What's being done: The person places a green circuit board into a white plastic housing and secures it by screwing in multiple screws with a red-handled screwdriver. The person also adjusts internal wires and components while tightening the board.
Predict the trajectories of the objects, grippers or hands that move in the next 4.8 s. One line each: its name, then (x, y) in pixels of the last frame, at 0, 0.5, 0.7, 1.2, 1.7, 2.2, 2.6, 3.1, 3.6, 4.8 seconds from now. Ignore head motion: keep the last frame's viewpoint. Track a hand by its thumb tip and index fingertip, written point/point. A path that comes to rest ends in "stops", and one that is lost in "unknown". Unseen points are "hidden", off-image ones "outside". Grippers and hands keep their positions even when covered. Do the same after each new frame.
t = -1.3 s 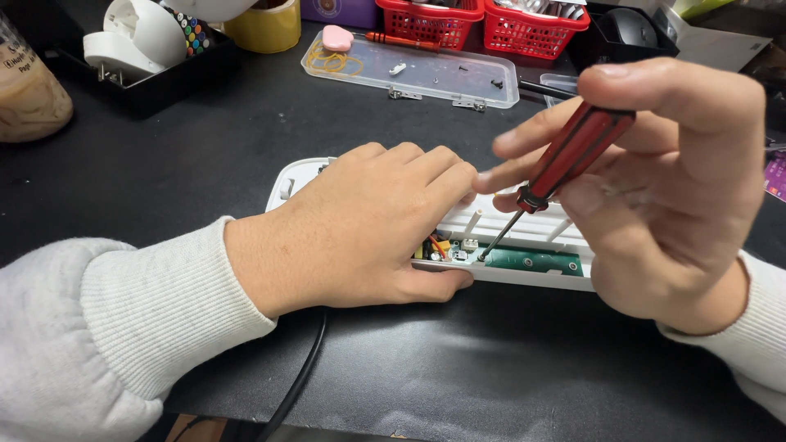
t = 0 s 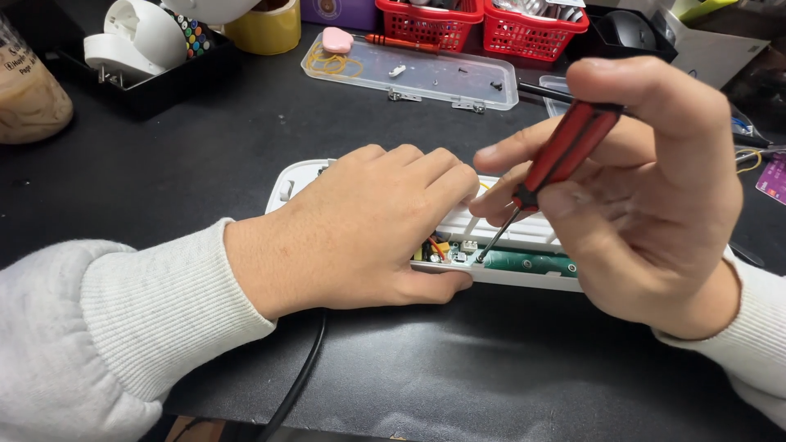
red-handled screwdriver: (555, 162) (564, 166) (564, 166) (550, 163) (552, 173) (584, 177) (575, 179) (564, 178) (565, 172) (562, 164)
right hand: (558, 179)/(592, 80) (496, 214)/(630, 94) (499, 222)/(638, 84) (554, 182)/(597, 77) (504, 214)/(615, 112) (507, 200)/(628, 112) (587, 185)/(610, 115) (521, 199)/(614, 114) (505, 188)/(598, 99) (514, 193)/(592, 84)

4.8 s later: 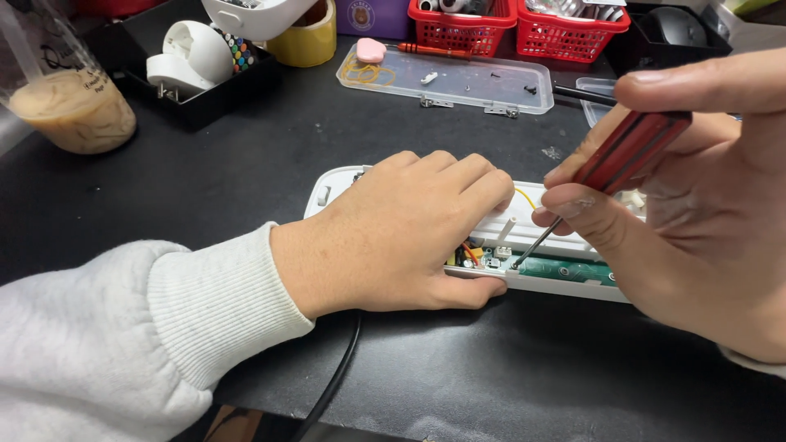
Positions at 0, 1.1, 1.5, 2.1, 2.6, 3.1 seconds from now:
red-handled screwdriver: (604, 169) (570, 80) (513, 70) (481, 65) (486, 42) (511, 23)
grey and white pump motor: (630, 204) (630, 204) (610, 176) (582, 169) stops
small black screw: (515, 266) (534, 194) hidden hidden hidden hidden
right hand: (551, 199)/(638, 86) (563, 34)/(551, 62) (472, 25)/(493, 44) (468, 87)/(469, 80) (481, 56)/(482, 57) (466, 48)/(481, 56)

